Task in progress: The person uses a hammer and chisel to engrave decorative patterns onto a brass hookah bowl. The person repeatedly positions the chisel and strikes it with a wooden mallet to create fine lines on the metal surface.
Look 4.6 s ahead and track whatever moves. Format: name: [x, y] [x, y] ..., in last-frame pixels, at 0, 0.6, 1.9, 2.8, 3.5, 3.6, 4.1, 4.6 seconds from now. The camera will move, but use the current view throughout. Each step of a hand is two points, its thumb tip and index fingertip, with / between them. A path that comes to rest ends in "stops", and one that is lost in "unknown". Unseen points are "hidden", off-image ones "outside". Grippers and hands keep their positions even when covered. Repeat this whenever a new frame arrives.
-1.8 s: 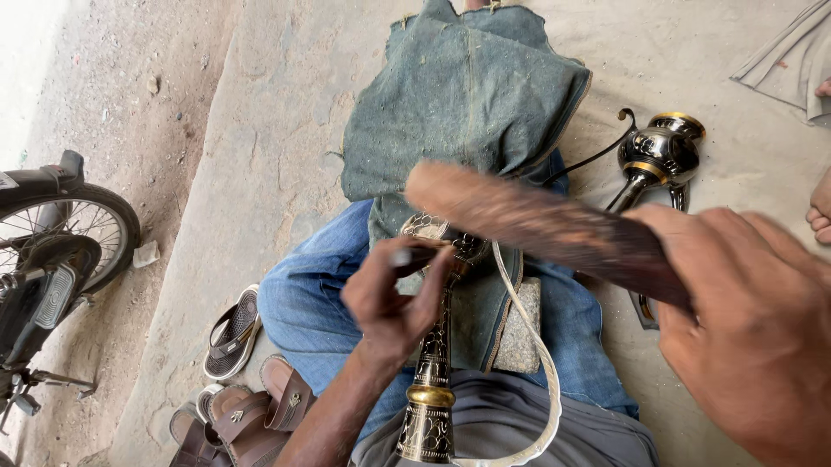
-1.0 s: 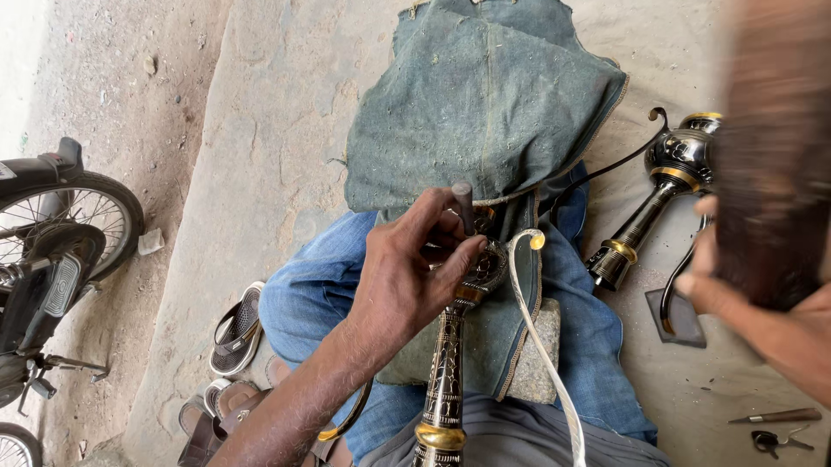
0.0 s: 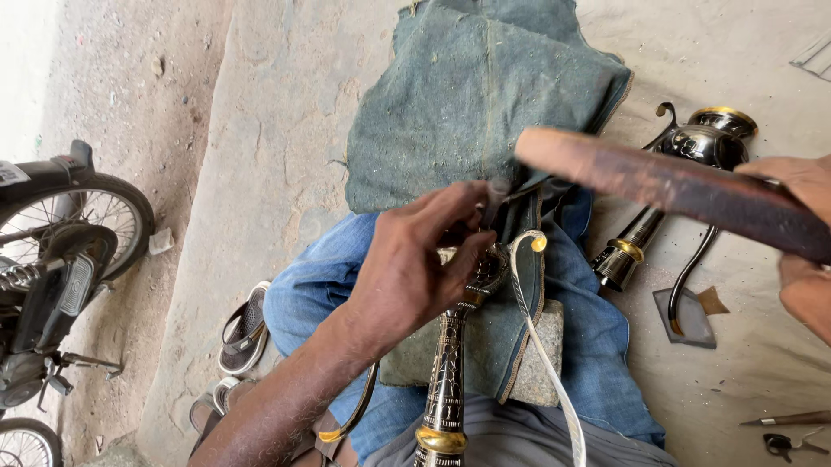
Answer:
wooden mallet stick: [688, 189] [670, 321] [679, 229] [599, 113] [561, 236] [567, 256] [737, 182] [672, 319]
small metal chisel: [491, 208] [553, 251] [510, 212] [442, 239] [425, 262] [420, 269] [389, 312] [462, 207]
left hand: [491, 244]/[496, 196] [525, 262]/[585, 233] [490, 246]/[509, 198] [465, 258]/[442, 221] [460, 269]/[440, 262] [461, 270]/[442, 260] [438, 282]/[412, 274] [463, 246]/[456, 229]
right hand: [773, 245]/[733, 196] [611, 390]/[637, 352] [673, 297]/[684, 240] [664, 202]/[625, 154] [704, 295]/[647, 194] [712, 296]/[649, 198] [747, 275]/[775, 219] [638, 346]/[650, 335]

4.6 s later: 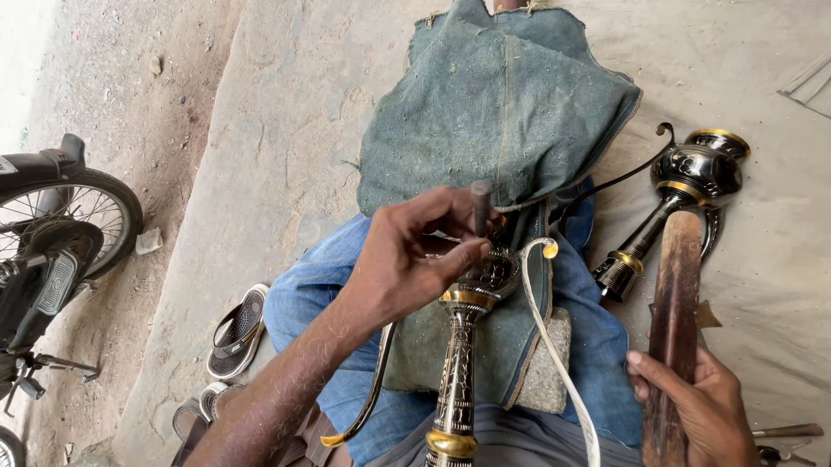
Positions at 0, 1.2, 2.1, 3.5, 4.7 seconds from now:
wooden mallet stick: [673, 331] [719, 292] [723, 350] [660, 332] [679, 154]
small metal chisel: [480, 211] [567, 236] [564, 267] [562, 251] [510, 201]
left hand: [480, 250]/[474, 233] [536, 245]/[584, 222] [543, 244]/[594, 250] [529, 268]/[566, 250] [493, 238]/[502, 195]
right hand: [640, 357]/[650, 346] [648, 361]/[661, 339] [622, 392]/[643, 378] [630, 395]/[649, 372] [707, 251]/[713, 202]

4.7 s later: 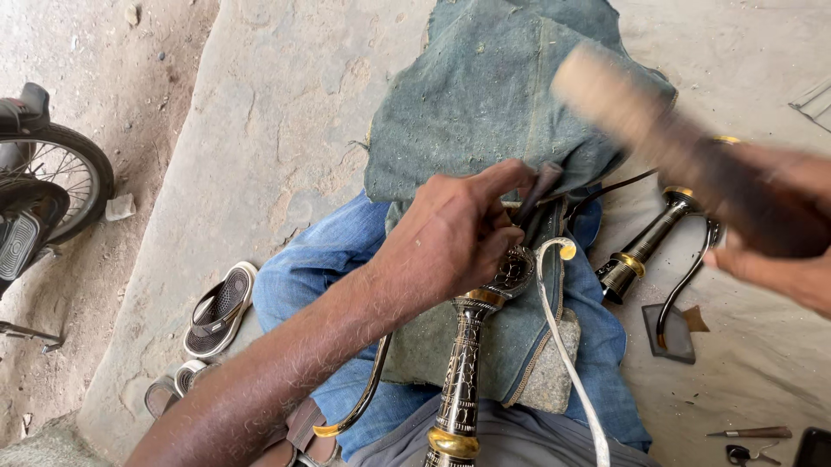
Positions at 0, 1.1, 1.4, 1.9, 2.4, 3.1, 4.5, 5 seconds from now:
wooden mallet stick: [695, 158] [816, 164] [622, 197] [687, 234] [685, 307] [799, 346] [654, 264] [757, 218]
small metal chisel: [535, 196] [474, 214] [494, 225] [551, 225] [574, 266] [507, 240] [488, 260] [408, 299]
left hand: [512, 234]/[527, 189] [496, 246]/[468, 216] [504, 252]/[487, 206] [525, 261]/[547, 210] [546, 264]/[594, 245] [507, 277]/[506, 239] [497, 284]/[495, 250] [458, 289]/[434, 269]
right hand: [712, 259]/[724, 210] [699, 217]/[721, 180] [713, 239]/[701, 200] [703, 316]/[727, 293] [655, 381]/[672, 361] [715, 371]/[733, 369] [737, 332]/[736, 253] [724, 336]/[741, 306]

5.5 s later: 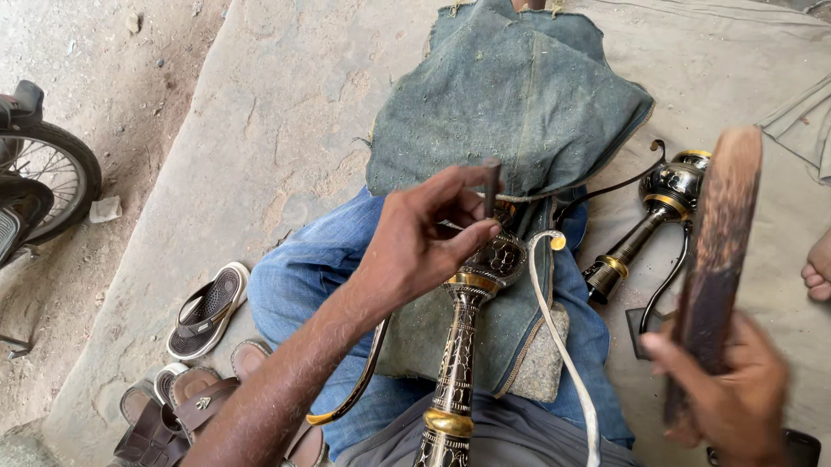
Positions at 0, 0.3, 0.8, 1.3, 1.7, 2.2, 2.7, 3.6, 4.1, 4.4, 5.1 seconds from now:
wooden mallet stick: [714, 266] [769, 228] [721, 164] [705, 138] [625, 132] [636, 116] [794, 129] [724, 336] [744, 399] [680, 365] [740, 314]
small metal chisel: [491, 191] [520, 188] [535, 197] [497, 206] [475, 212] [462, 223] [472, 237] [559, 277] [563, 269] [569, 279] [518, 242]
left hand: [489, 231]/[488, 188] [508, 219]/[524, 171] [508, 233]/[534, 184] [493, 244]/[490, 191] [487, 244]/[472, 198] [486, 247]/[463, 214] [491, 256]/[471, 215] [523, 277]/[577, 259] [545, 252]/[583, 249] [559, 261]/[592, 259] [510, 270]/[512, 239]
right hand: [652, 344]/[671, 323] [691, 291]/[719, 253] [692, 275]/[689, 237] [715, 246]/[690, 195] [748, 223]/[696, 157] [718, 217]/[687, 157] [690, 239]/[719, 206] [653, 374]/[677, 359] [659, 396]/[686, 391] [612, 401]/[632, 388] [667, 377]/[692, 362]

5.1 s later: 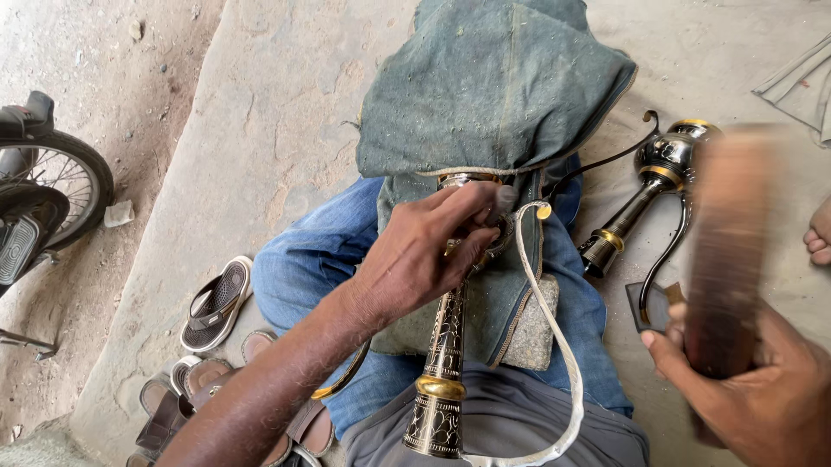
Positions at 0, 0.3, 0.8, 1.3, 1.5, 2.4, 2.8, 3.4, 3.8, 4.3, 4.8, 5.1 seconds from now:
wooden mallet stick: [727, 272] [678, 235] [629, 263] [641, 301] [688, 310] [714, 238] [720, 250] [699, 254] [741, 269] [729, 295] [740, 211] [743, 204]
small metal chisel: [499, 208] [487, 210] [507, 224] [555, 230] [460, 120] [556, 185] [556, 192] [549, 187] [544, 183] [556, 227] [544, 182] [539, 181]
left hand: [493, 236]/[493, 204] [490, 240]/[484, 200] [502, 243]/[517, 206] [523, 237]/[559, 211] [475, 173]/[481, 127] [517, 211]/[561, 172] [516, 217]/[559, 186] [520, 209]/[561, 174] [507, 206]/[547, 169] [525, 206]/[577, 205] [509, 202]/[551, 157] [505, 206]/[547, 156]
right hand: [657, 339]/[681, 323] [678, 316]/[698, 289] [661, 325]/[684, 302] [626, 360]/[649, 333] [638, 350]/[652, 329] [638, 287]/[654, 254] [650, 304]/[660, 266] [653, 308]/[668, 273] [677, 278]/[703, 242] [651, 308]/[667, 300] [673, 273]/[689, 235] [693, 275]/[701, 230]

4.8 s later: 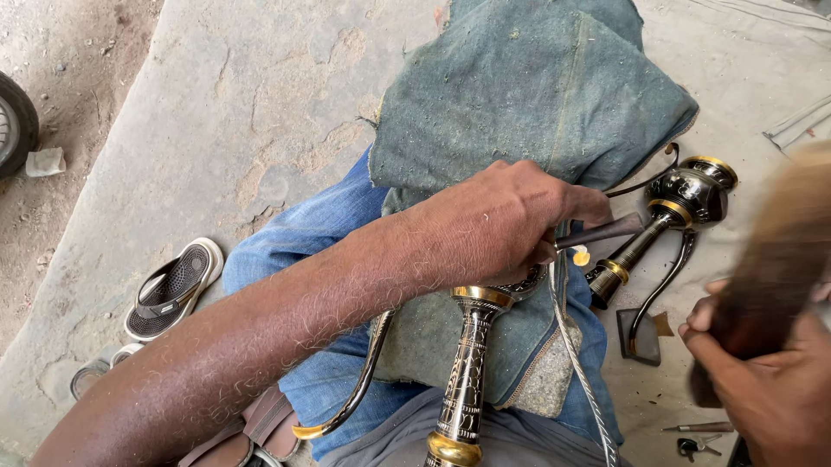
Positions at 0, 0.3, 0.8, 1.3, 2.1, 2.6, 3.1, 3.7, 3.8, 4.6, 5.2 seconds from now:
wooden mallet stick: [773, 279] [767, 266] [770, 309] [703, 298] [690, 174] [689, 177] [809, 218] [752, 222] [745, 241] [706, 365] [694, 344]
small metal chisel: [596, 233] [592, 233] [595, 262] [582, 262] [508, 233] [493, 234] [561, 226] [567, 234] [571, 237] [584, 302] [588, 300]
left hand: [550, 247]/[610, 208] [547, 253]/[606, 206] [550, 254]/[617, 237] [543, 259]/[595, 242] [504, 265]/[508, 209] [500, 265]/[490, 213] [533, 264]/[555, 210] [535, 265]/[572, 214] [537, 266]/[579, 215] [546, 286]/[609, 284] [562, 276]/[612, 286]
right hand: [690, 328]/[714, 293] [704, 328]/[719, 285] [696, 339]/[719, 317] [693, 333]/[718, 303] [762, 251]/[770, 202] [769, 232]/[804, 174] [710, 297]/[749, 247] [714, 315]/[735, 269] [705, 327]/[725, 279] [649, 382]/[673, 381] [637, 351]/[658, 349]

